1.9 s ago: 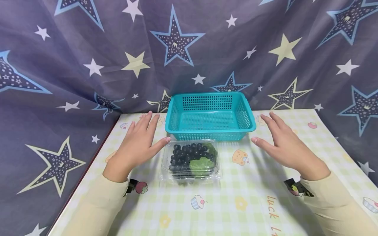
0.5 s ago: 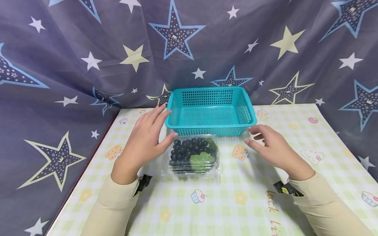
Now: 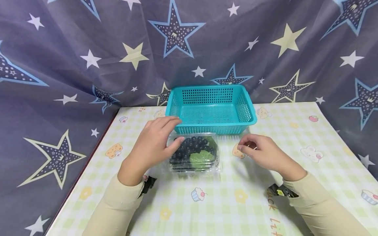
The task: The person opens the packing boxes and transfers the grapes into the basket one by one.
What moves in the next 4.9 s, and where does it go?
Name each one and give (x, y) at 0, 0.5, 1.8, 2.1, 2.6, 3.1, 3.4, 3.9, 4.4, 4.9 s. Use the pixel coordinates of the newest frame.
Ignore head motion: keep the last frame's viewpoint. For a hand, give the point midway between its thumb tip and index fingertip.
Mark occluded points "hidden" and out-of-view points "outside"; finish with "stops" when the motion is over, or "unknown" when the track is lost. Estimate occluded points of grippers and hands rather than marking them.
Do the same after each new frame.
left hand: (179, 130) (186, 136) (202, 151) (205, 155) (207, 158) (207, 159) stops
right hand: (233, 147) (228, 155) (222, 162) (222, 163) (222, 165) (222, 166) (221, 167) (220, 169) stops

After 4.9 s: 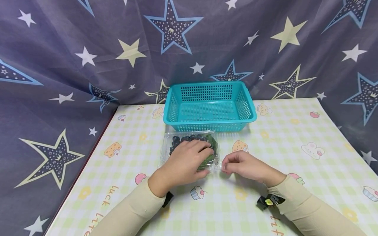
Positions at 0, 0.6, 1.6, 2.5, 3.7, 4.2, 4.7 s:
left hand: (206, 160) (206, 160) (195, 161) (186, 163) (172, 163) (169, 162) (166, 161)

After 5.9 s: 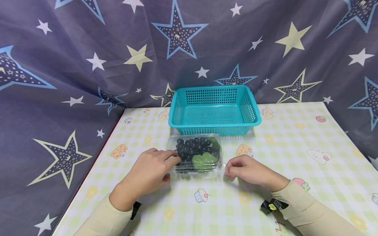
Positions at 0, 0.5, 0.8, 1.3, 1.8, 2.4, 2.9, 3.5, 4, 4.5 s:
left hand: (169, 164) (171, 165) (173, 162) (174, 161) (182, 160) (182, 158) stops

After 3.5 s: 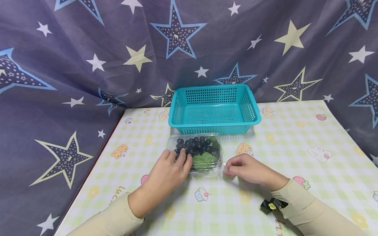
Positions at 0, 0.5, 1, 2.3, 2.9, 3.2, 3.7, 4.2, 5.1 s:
left hand: (182, 157) (182, 156) (182, 156) (176, 152) (173, 150) (172, 147) (170, 139) (171, 131) (170, 124)

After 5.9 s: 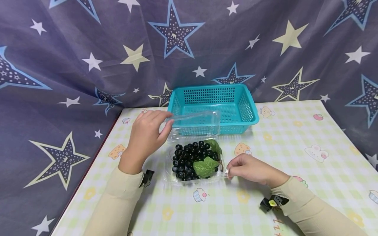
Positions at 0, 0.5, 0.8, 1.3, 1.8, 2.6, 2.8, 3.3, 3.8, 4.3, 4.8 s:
right hand: (225, 177) (223, 175) (224, 174) (222, 170) (218, 172) (216, 170) (216, 171) (217, 172) (217, 171) (220, 163) (222, 161)

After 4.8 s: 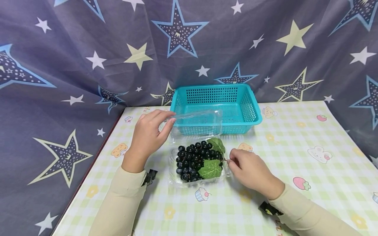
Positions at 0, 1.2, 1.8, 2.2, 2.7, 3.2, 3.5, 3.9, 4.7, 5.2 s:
bunch of dark grapes with green leaves: (198, 161) (200, 161) (201, 160) (201, 159) (201, 158) (203, 157) (205, 157) (206, 155) (216, 151) (221, 146)
right hand: (225, 161) (219, 151) (215, 142) (214, 139) (212, 135) (212, 132) (213, 130) (215, 129) (220, 123) (224, 118)

